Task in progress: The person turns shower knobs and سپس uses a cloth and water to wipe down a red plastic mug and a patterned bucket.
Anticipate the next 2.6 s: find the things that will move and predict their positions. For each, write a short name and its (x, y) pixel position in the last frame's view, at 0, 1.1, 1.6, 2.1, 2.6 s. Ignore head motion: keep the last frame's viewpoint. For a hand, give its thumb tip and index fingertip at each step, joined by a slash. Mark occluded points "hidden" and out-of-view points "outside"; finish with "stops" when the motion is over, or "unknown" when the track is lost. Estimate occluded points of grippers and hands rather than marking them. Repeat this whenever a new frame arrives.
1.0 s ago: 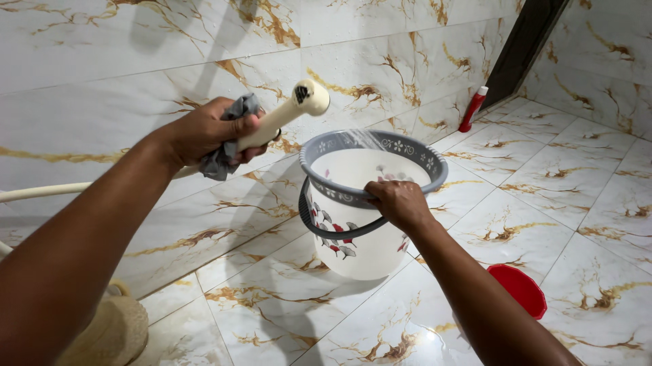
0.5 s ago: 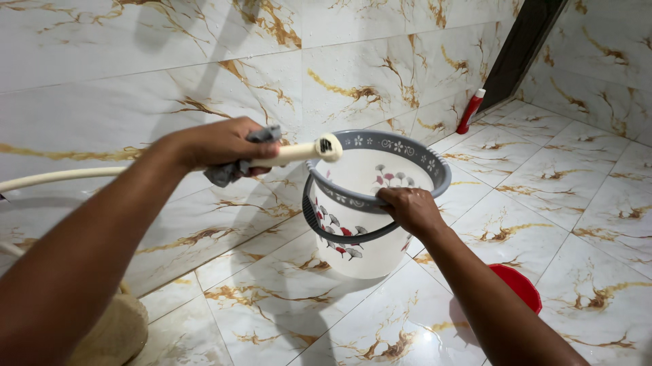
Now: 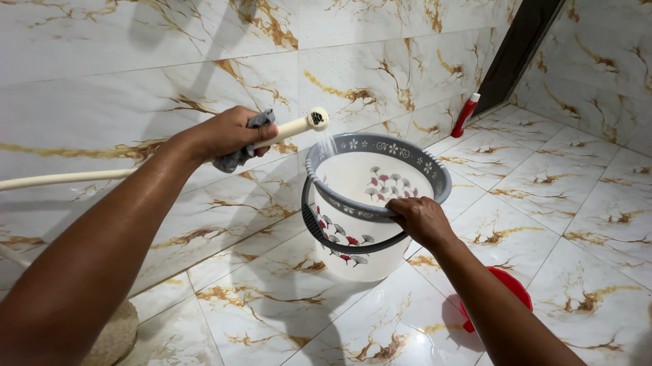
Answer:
white patterned bucket with grey rim: (371, 206) (376, 196) (355, 208) (351, 202) (352, 200)
cream hand sprayer with hose: (288, 129) (282, 138) (210, 276) (205, 286) hidden
grey cloth: (246, 141) (241, 157) (267, 159) (290, 161) (324, 214)
left hand: (277, 130)/(267, 146) (271, 143)/(262, 155) (209, 271)/(206, 271) (302, 164)/(286, 154) (325, 219)/(323, 213)
right hand: (389, 214)/(391, 211) (426, 178)/(428, 174) (363, 203)/(365, 197) (362, 233)/(362, 227) (370, 228)/(380, 225)

